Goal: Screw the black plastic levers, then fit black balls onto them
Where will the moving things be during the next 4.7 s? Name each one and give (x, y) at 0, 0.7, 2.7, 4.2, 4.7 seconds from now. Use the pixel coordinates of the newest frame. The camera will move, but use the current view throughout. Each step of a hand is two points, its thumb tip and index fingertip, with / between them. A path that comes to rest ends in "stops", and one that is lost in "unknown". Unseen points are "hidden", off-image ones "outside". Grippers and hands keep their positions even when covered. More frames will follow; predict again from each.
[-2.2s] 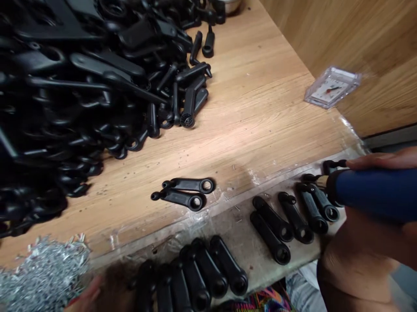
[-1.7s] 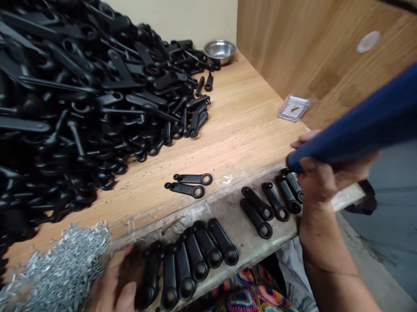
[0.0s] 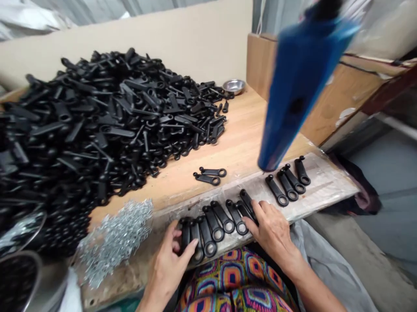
bunch of six black levers: (210, 227) (210, 240) hidden hidden hidden
pair of black levers: (247, 207) (245, 219) hidden hidden hidden
black plastic lever: (207, 179) (207, 179) (207, 179) (177, 200) (181, 211)
black plastic lever: (213, 172) (213, 172) (213, 172) (189, 188) (190, 210)
left hand: (193, 239)/(176, 224) (203, 238)/(191, 218) unknown
right hand: (247, 217)/(251, 205) (237, 226)/(248, 209) (157, 274)/(155, 267) (237, 203)/(233, 206) (233, 204)/(232, 206)

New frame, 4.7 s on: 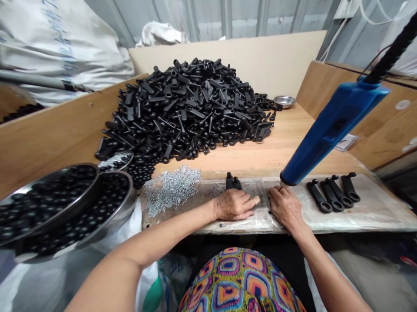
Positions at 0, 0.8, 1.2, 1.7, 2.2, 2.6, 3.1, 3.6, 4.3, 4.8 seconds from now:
black plastic lever: (229, 182) (230, 187) (230, 204) (224, 199) stops
black plastic lever: (237, 184) (240, 196) (242, 211) (240, 207) (239, 204) stops
left hand: (252, 213)/(257, 199) (231, 203)/(230, 206) (233, 223)/(231, 220) (242, 227)/(243, 219) stops
right hand: (272, 193)/(270, 196) (242, 215)/(244, 213) (263, 214)/(260, 208) (278, 200)/(273, 202) (278, 201)/(272, 200) (245, 189)/(242, 188) (241, 187)/(239, 188) (283, 178)/(279, 180) (259, 188)/(256, 190) (225, 189)/(224, 189)

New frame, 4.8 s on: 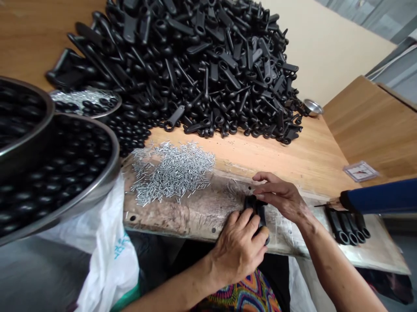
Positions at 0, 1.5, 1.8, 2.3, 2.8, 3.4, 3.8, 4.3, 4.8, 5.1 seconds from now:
bunch of four black levers: (347, 225) (347, 225) (347, 225) (345, 223) (340, 220) (339, 214) (337, 215) (336, 217) (334, 219) (322, 215)
left hand: (266, 246)/(267, 231) (264, 244)/(267, 231) (263, 244)/(267, 229) (262, 243)/(266, 227) (317, 265)/(333, 266) (354, 245)/(349, 241) (350, 242)/(346, 239) (350, 253)/(346, 248) (355, 258)/(353, 251) (340, 252)/(336, 246)
right hand: (258, 196)/(255, 196) (258, 198)/(254, 189) (281, 213)/(274, 204) (367, 235)/(364, 230) (366, 236)/(357, 229) (356, 239)/(345, 231) (351, 238)/(341, 234) (351, 240)/(341, 236) (353, 246)/(343, 243) (345, 244)/(336, 245)

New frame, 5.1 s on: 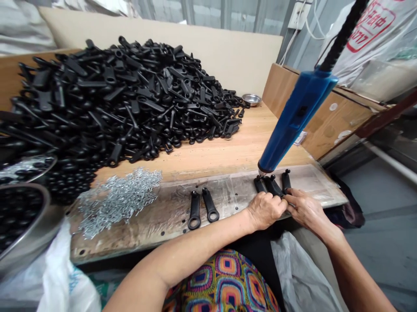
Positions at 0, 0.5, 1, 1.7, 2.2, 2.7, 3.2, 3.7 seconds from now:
blue electric screwdriver: (295, 120) (295, 120) (295, 120) (295, 120) (288, 121) (278, 106) (277, 137) (279, 137)
bunch of four black levers: (272, 185) (238, 190) (227, 193) (229, 194) (227, 188) stops
left hand: (281, 209)/(281, 206) (244, 218)/(248, 213) (224, 221)/(240, 210) (226, 224)/(234, 221) (256, 234)/(265, 203) (260, 228)/(266, 199) (258, 224)/(265, 198) (259, 224)/(264, 198)
right hand: (288, 201)/(285, 205) (258, 206)/(256, 210) (244, 213)/(243, 207) (247, 214)/(241, 209) (266, 165)/(282, 131) (254, 149)/(261, 132) (268, 150)/(272, 134) (264, 151)/(271, 128)

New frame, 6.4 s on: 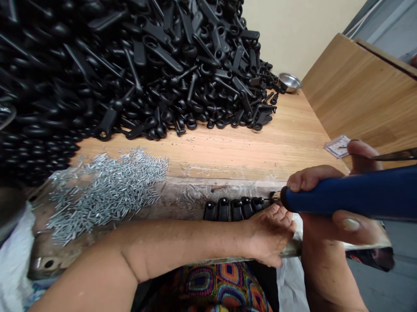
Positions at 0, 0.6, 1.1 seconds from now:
left hand: (287, 258)/(287, 230) (285, 258)/(279, 241) (284, 255)/(288, 236)
right hand: (339, 220)/(354, 146) (321, 211)/(342, 154) (305, 211)/(327, 160)

